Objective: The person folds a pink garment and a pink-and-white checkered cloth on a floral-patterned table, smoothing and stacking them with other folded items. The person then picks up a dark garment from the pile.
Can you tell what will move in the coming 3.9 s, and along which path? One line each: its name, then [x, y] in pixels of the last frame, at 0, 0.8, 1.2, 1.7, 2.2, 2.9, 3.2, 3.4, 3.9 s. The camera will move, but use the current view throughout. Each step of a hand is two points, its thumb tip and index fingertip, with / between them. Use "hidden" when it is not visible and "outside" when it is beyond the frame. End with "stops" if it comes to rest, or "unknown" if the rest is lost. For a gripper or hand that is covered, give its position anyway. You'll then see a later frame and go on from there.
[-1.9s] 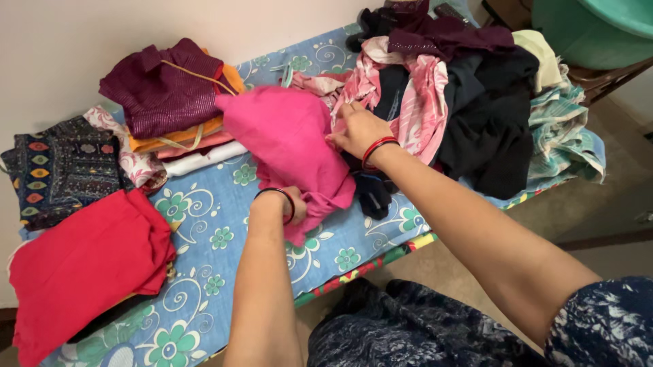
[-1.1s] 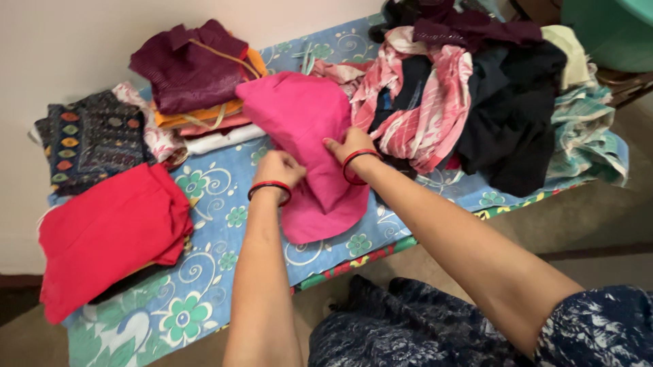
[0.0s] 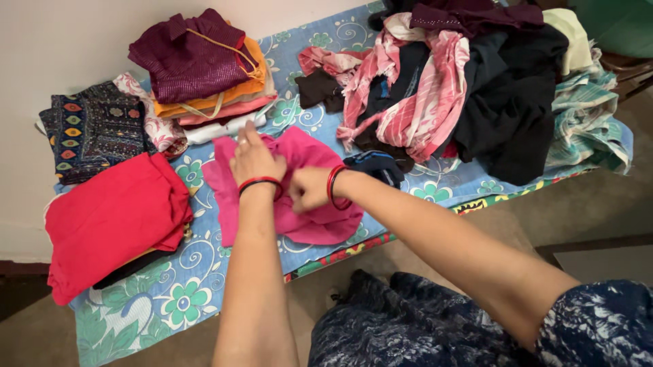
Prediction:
pink drawstring pants: [291, 178] [292, 194] [297, 196] [289, 166] [251, 78] [301, 164] [293, 128] [284, 113] [211, 60]
left hand: [279, 155]/[246, 119] [250, 160]/[227, 151] [270, 162]/[257, 145] [225, 84]/[214, 63] unknown
right hand: [299, 209]/[307, 204] [322, 181]/[311, 190] [316, 165]/[313, 157] [273, 107]/[272, 84] outside outside outside outside outside

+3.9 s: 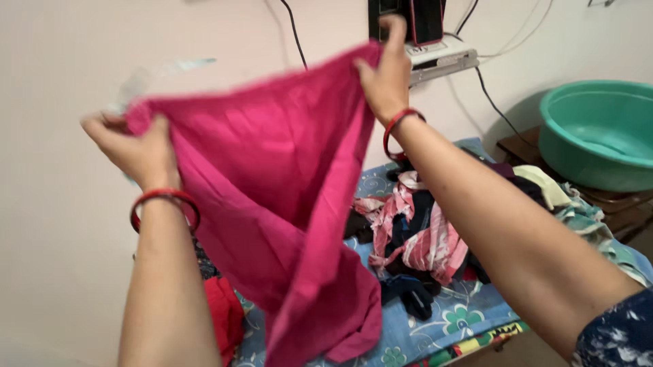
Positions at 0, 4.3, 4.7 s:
pink drawstring pants: [281, 194] [349, 137] [247, 113]
left hand: [160, 118]/[120, 117] [274, 240]/[252, 239] [129, 173]/[121, 169]
right hand: [358, 60]/[380, 34] outside outside

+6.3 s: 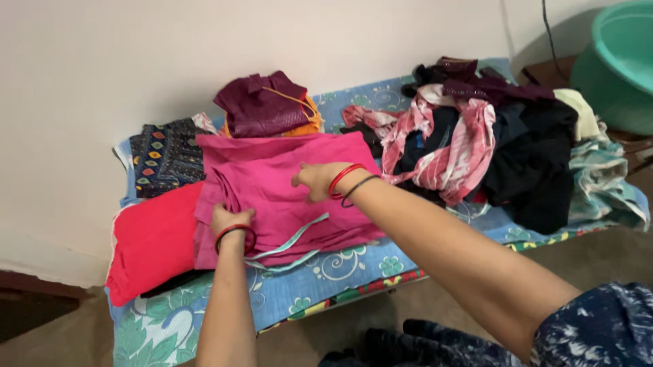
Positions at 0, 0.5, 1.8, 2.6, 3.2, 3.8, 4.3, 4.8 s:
pink drawstring pants: [281, 194] [287, 193] [321, 218] [339, 231] [329, 236] [307, 251] [295, 239] [292, 212]
left hand: [248, 207]/[222, 200] [228, 209]/[227, 189] [315, 277]/[330, 235] [295, 279]/[246, 270] [279, 279]/[250, 283] [258, 235]/[263, 251] [265, 248]/[244, 227] [310, 241]/[298, 214]
right hand: [309, 205]/[291, 184] [347, 208]/[336, 197] [401, 215]/[400, 205] [414, 213]/[423, 211] [394, 204]/[392, 195] [286, 259]/[279, 230] [318, 226]/[316, 205] [317, 242]/[311, 212]

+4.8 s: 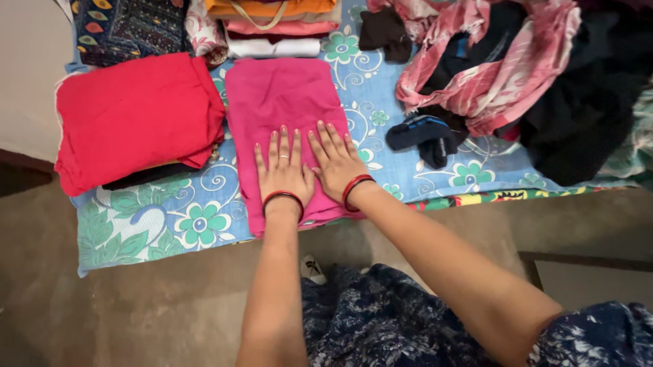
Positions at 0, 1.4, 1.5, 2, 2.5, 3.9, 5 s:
pink drawstring pants: [288, 127] [298, 153] [297, 155] [296, 177] [281, 113] [314, 160] [316, 131]
left hand: [306, 168]/[295, 131] [284, 150]/[254, 115] [283, 154]/[248, 119] [268, 161]/[249, 109] [242, 116]/[219, 57] [280, 181]/[265, 180] [286, 143]/[283, 135]
right hand: [314, 169]/[312, 132] [317, 175]/[318, 130] [316, 180]/[319, 128] [320, 154]/[337, 99] [328, 86]/[331, 45] [333, 262]/[325, 239] [340, 141]/[341, 126]

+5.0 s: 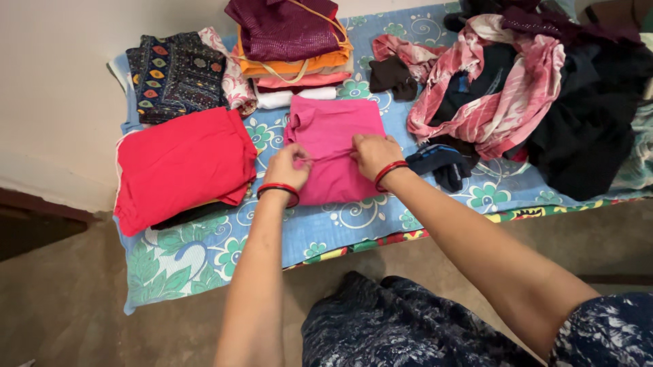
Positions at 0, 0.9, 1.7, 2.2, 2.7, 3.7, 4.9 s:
pink drawstring pants: [334, 150] [343, 135] [342, 130] [326, 123] [305, 160] [317, 179] [190, 176]
left hand: [309, 162]/[305, 156] [334, 159]/[326, 131] [334, 155]/[322, 131] [323, 149]/[305, 135] [260, 173]/[268, 162] [308, 197]/[292, 194] [151, 172]/[105, 153]
right hand: [355, 157]/[354, 145] [350, 165]/[359, 132] [350, 166]/[360, 133] [342, 142]/[348, 120] [346, 173]/[334, 159] [347, 177]/[356, 160] [240, 144]/[248, 147]

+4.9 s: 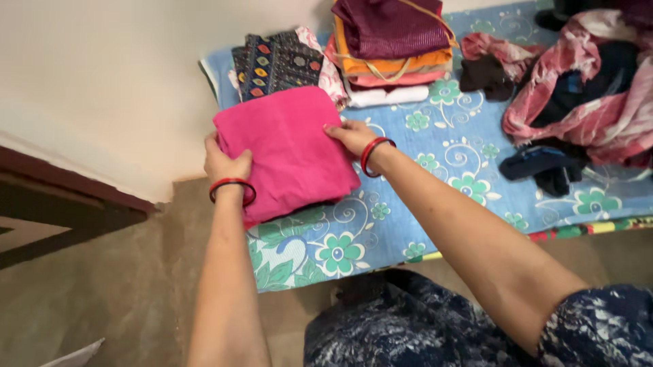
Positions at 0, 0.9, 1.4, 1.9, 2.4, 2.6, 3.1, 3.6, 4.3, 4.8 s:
left hand: [244, 147]/[208, 126] [285, 141]/[276, 105] [283, 138]/[273, 103] [290, 143]/[278, 108] [295, 146]/[281, 110] [297, 144]/[282, 109] [300, 144]/[285, 110] [374, 145]/[362, 109] [424, 173]/[409, 143] [426, 166]/[415, 140]
right hand: [327, 129]/[330, 132] [283, 157]/[292, 111] [292, 150]/[331, 112] [309, 148]/[337, 149] [303, 164]/[302, 116] [304, 159]/[303, 121] [307, 159]/[306, 124] [371, 149]/[379, 121] [421, 183]/[431, 152] [419, 187]/[427, 152]

